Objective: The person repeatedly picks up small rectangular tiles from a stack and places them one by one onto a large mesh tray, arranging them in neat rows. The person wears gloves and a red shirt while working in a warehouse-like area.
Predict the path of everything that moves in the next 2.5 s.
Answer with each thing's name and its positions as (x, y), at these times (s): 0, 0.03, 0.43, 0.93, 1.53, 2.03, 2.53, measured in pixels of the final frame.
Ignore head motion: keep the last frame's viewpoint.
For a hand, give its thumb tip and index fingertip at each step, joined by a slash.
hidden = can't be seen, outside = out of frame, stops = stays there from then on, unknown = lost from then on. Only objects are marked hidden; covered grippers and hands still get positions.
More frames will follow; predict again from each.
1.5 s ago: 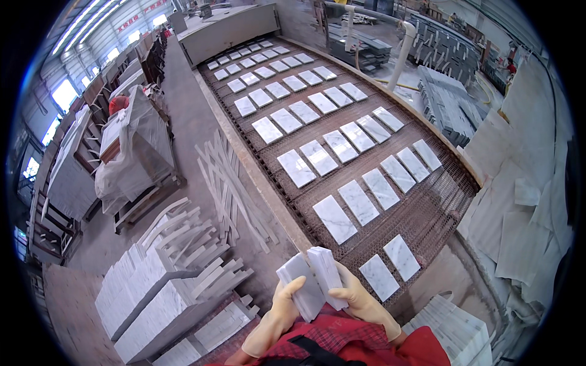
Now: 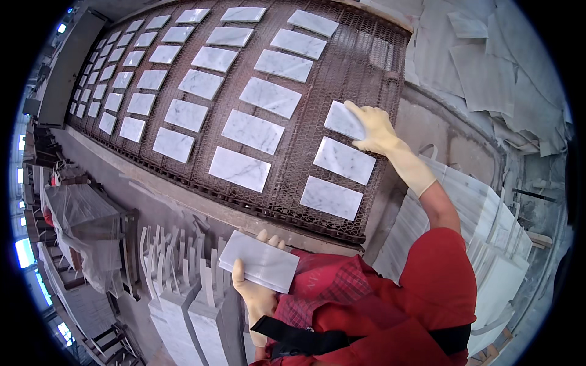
stack of white marble tiles: (259, 262) (260, 262) (265, 263) (273, 265) (274, 262) (279, 261) (278, 266)
white marble tile: (347, 120) (347, 121) (348, 118) (353, 91) (362, 65) (370, 69) (370, 69)
left hand: (236, 261)/(252, 231) (236, 260)/(252, 231) (241, 262)/(251, 233) (250, 263)/(258, 235) (251, 261)/(258, 236) (255, 260)/(265, 235) (256, 267)/(267, 235)
right hand: (358, 142)/(347, 103) (357, 142)/(347, 103) (359, 140)/(349, 100) (359, 113)/(353, 77) (366, 85)/(364, 54) (365, 107)/(365, 82) (326, 208)/(322, 182)

